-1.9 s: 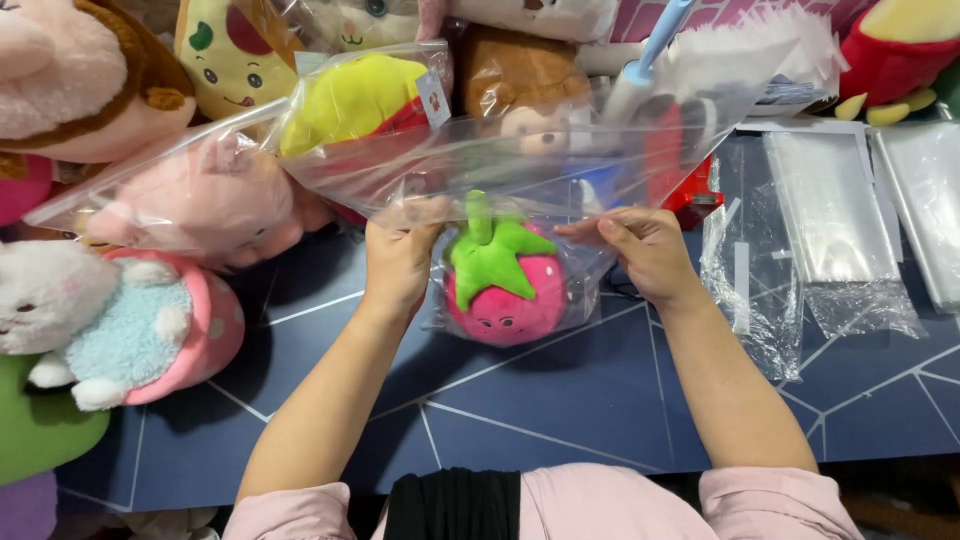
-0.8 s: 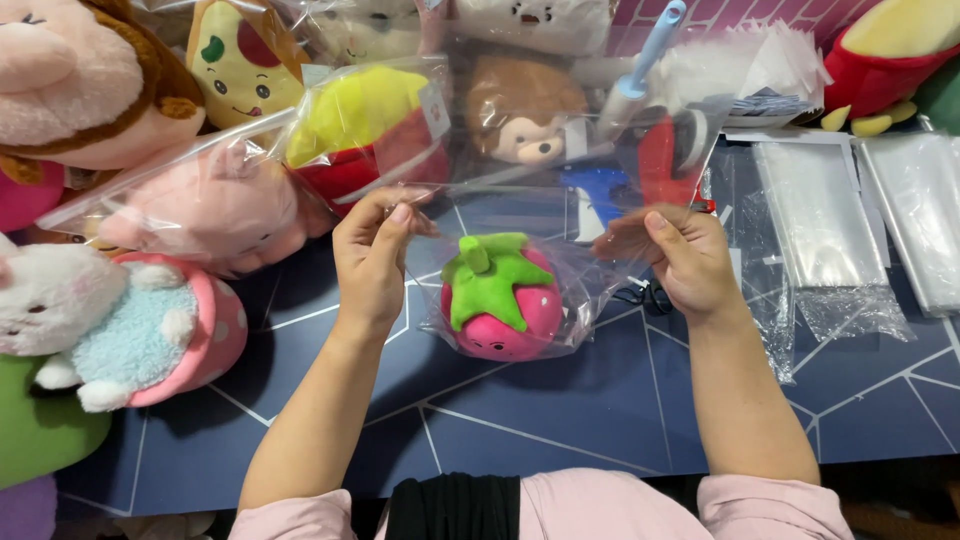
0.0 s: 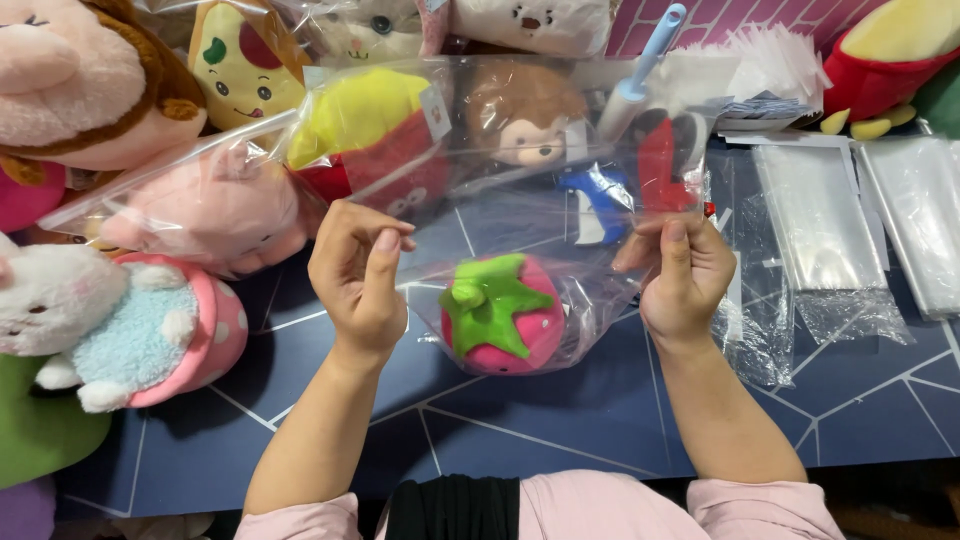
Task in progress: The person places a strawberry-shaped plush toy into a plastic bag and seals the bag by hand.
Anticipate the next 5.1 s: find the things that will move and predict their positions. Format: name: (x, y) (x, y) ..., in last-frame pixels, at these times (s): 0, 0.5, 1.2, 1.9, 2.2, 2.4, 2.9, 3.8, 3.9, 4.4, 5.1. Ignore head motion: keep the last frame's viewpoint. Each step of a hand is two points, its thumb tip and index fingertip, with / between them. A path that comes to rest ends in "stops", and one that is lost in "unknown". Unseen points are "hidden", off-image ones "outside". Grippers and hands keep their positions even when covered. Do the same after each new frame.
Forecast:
pink strawberry plush toy: (501, 314) (503, 303) (504, 314) (510, 318) (510, 323) (513, 319) (505, 318) (509, 332) (508, 333) (508, 334) (509, 323)
clear plastic bag: (522, 228) (530, 246) (528, 264) (535, 238) (535, 268) (540, 255) (535, 300) (542, 297) (541, 298) (539, 289) (539, 266)
left hand: (385, 227)/(412, 226) (389, 224)/(412, 200) (386, 205)/(412, 228) (395, 202)/(425, 205) (372, 219)/(382, 242) (359, 227)/(388, 231) (345, 261)/(257, 280) (370, 276)/(369, 262) (365, 282)/(361, 254) (363, 270)/(355, 240) (349, 185)/(347, 172)
right hand: (679, 219)/(637, 232) (687, 222)/(654, 234) (687, 193)/(647, 229) (764, 186)/(767, 176) (780, 201)/(899, 166) (826, 207)/(893, 210) (785, 242)/(788, 239) (765, 299)/(826, 239) (755, 296)/(832, 236) (761, 265)/(813, 204) (779, 194)/(778, 187)

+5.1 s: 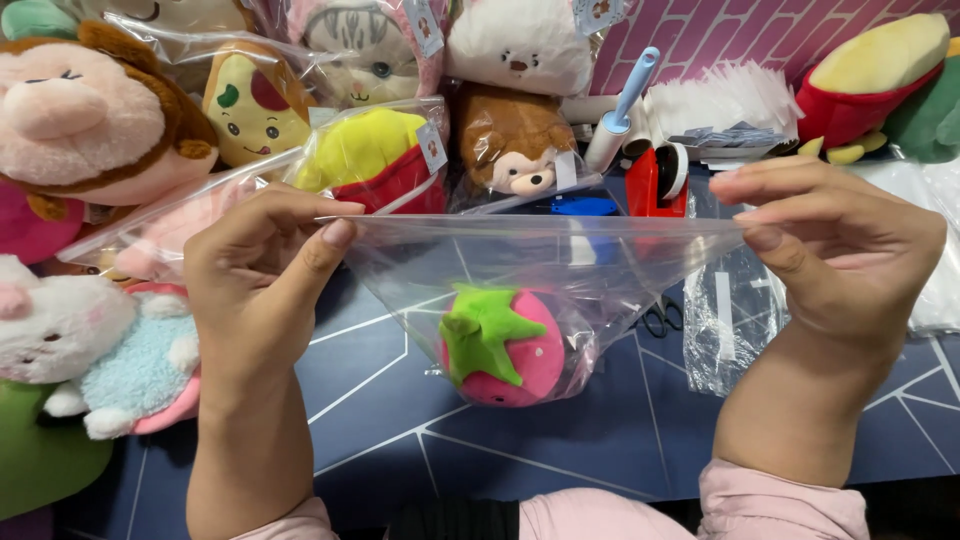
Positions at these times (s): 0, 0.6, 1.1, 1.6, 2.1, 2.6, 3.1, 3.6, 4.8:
pink strawberry plush toy: (501, 347) (486, 311) (485, 313) (484, 313) (487, 315) (487, 318) (488, 320) (486, 319) (496, 312)
clear plastic bag: (528, 293) (508, 255) (506, 255) (507, 254) (510, 255) (510, 261) (513, 260) (508, 266) (516, 251)
left hand: (352, 221)/(350, 209) (315, 185)/(280, 173) (317, 183)/(280, 186) (309, 181)/(280, 188) (314, 183)/(255, 160) (323, 188)/(262, 133) (317, 206)/(254, 137) (302, 204)/(270, 149) (330, 181)/(272, 88)
right hand: (747, 223)/(747, 216) (746, 180)/(765, 165) (755, 181)/(749, 188) (756, 175)/(741, 180) (753, 178)/(736, 179) (749, 204)/(742, 190) (728, 202)/(746, 187) (729, 180)/(740, 168) (753, 174)/(726, 171)

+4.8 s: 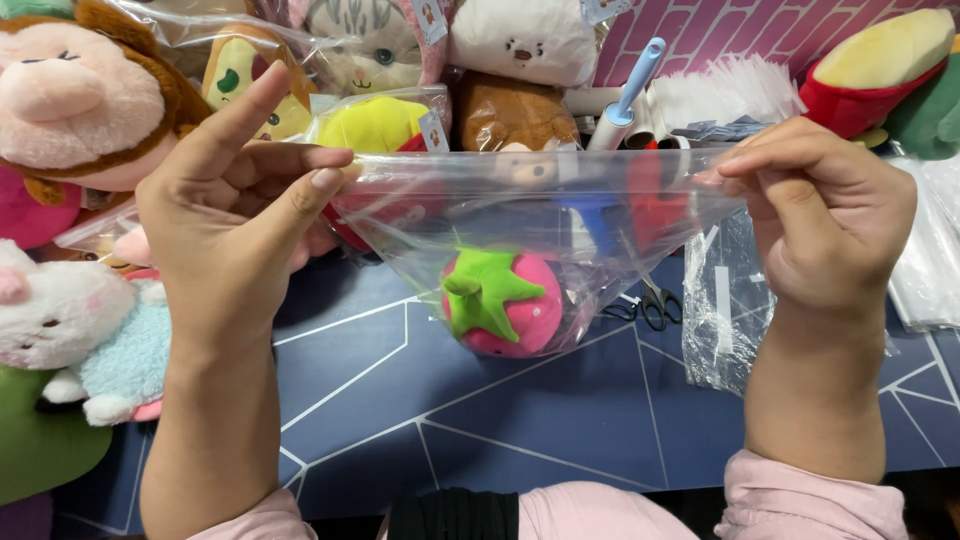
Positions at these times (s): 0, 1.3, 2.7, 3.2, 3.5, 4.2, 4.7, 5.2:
pink strawberry plush toy: (501, 301) (501, 297) (501, 301) (505, 305) (500, 295) (501, 290) (497, 285) (496, 264)
left hand: (336, 167)/(278, 70) (349, 172)/(313, 103) (376, 216)/(338, 100) (393, 225)/(360, 121) (356, 197)/(350, 117) (363, 192)/(357, 124) (363, 171)/(354, 120) (360, 183)/(323, 144)
right hand: (759, 166)/(733, 163) (707, 173)/(703, 164) (745, 160)/(710, 150) (724, 158)/(710, 158) (699, 201)/(695, 161) (684, 183)/(679, 164) (689, 167)/(682, 167) (698, 171)/(704, 159)

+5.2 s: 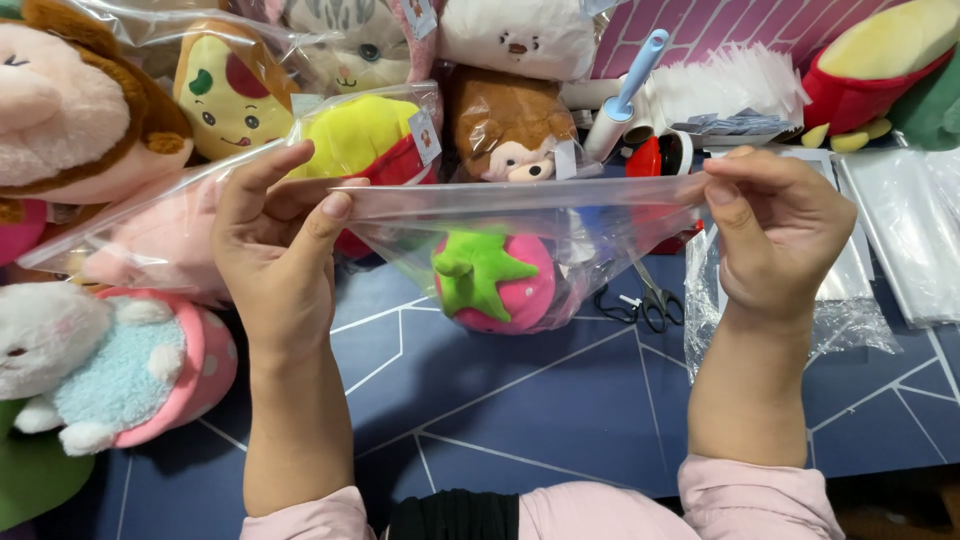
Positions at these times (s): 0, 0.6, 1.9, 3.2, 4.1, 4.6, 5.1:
pink strawberry plush toy: (495, 279) (494, 278) (490, 288) (492, 277) (502, 285) (498, 280) (478, 292)
clear plastic bag: (516, 243) (514, 276) (513, 285) (516, 268) (521, 270) (518, 264) (501, 254)
left hand: (346, 196)/(303, 154) (359, 278)/(324, 270) (356, 288)/(312, 230) (362, 255)/(362, 247) (387, 249)/(380, 226) (363, 228)/(350, 205) (341, 195)/(315, 161)
right hand: (707, 176)/(714, 163) (737, 250)/(721, 249) (698, 280)/(716, 244) (696, 238)/(700, 228) (703, 221)/(705, 213) (704, 215)/(694, 216) (687, 203)/(699, 171)

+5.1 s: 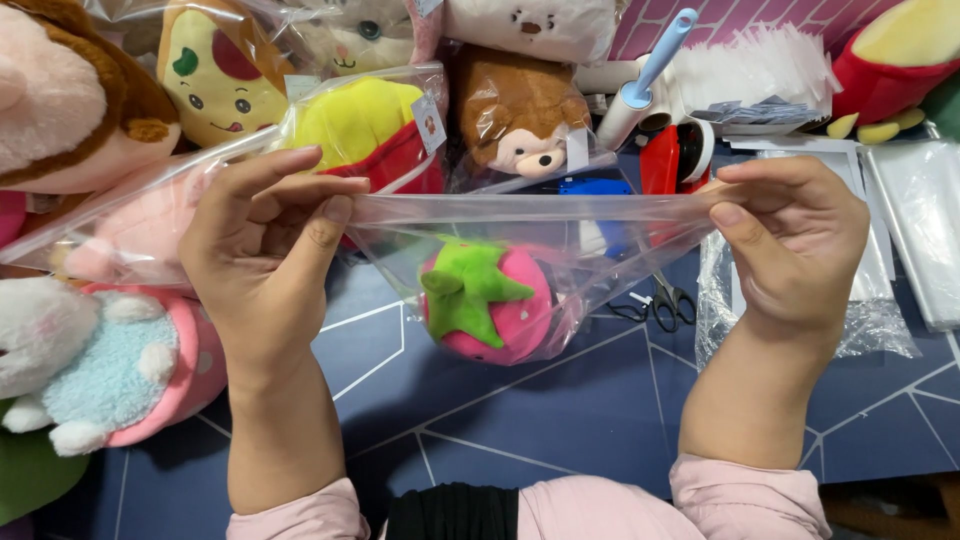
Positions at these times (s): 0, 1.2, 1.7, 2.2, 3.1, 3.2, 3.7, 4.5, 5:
pink strawberry plush toy: (487, 301) (481, 298) (481, 303) (484, 301) (484, 289) (487, 274) (484, 254) stops
clear plastic bag: (513, 261) (505, 274) (504, 274) (501, 274) (501, 247) (501, 234) (503, 227) (506, 242) (504, 239)
left hand: (340, 195)/(311, 160) (328, 214)/(303, 137) (364, 244)/(341, 173) (351, 233)/(371, 206) (336, 187)/(328, 133) (338, 178)/(325, 119) (350, 189)/(351, 142) (365, 240)/(403, 192) (362, 221)/(383, 189)
right hand: (714, 206)/(730, 172) (724, 236)/(704, 222) (658, 259)/(684, 204) (661, 216)/(668, 204) (678, 172)/(671, 161) (684, 157)/(677, 142) (697, 166)/(667, 177) (653, 192)/(647, 180) (656, 181)/(650, 179)

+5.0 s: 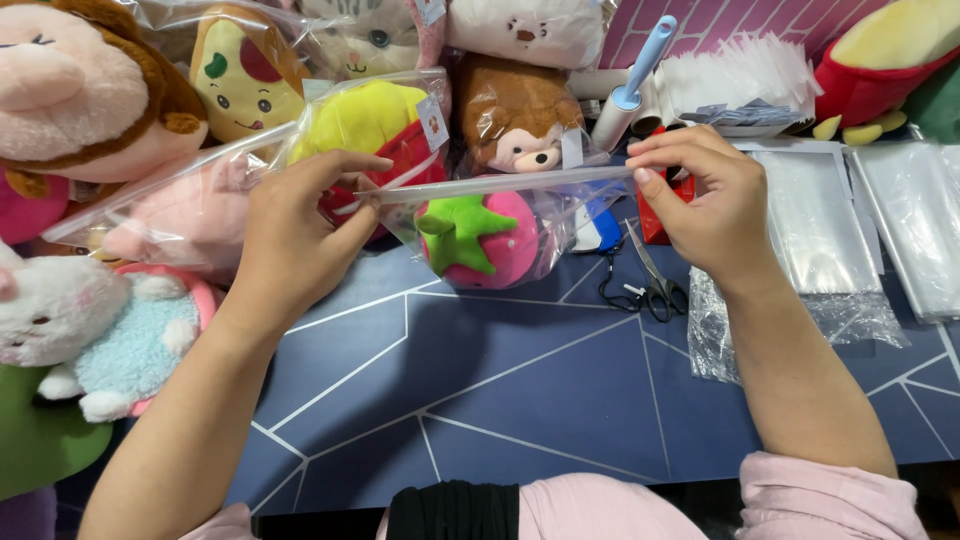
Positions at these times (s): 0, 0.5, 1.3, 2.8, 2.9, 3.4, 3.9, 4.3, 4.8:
pink strawberry plush toy: (478, 237) (478, 239) (478, 239) (483, 254) (483, 254) (480, 256) (481, 250) (483, 252) (479, 269)
clear plastic bag: (497, 219) (496, 221) (493, 228) (504, 251) (504, 252) (500, 252) (497, 247) (499, 250) (500, 270)
left hand: (368, 201)/(386, 171) (360, 199)/(362, 148) (383, 229)/(386, 171) (383, 257)/(407, 242) (386, 263)/(405, 256) (392, 277)/(404, 262) (398, 269)/(406, 244) (400, 278)/(407, 251) (386, 296)/(404, 285)
right hand: (637, 166)/(631, 165) (655, 166)/(642, 152) (620, 204)/(617, 175) (634, 219)/(610, 214) (635, 220)/(606, 221) (610, 257)/(598, 233) (602, 242)/(594, 230) (606, 240)/(597, 229) (614, 273)/(602, 259)

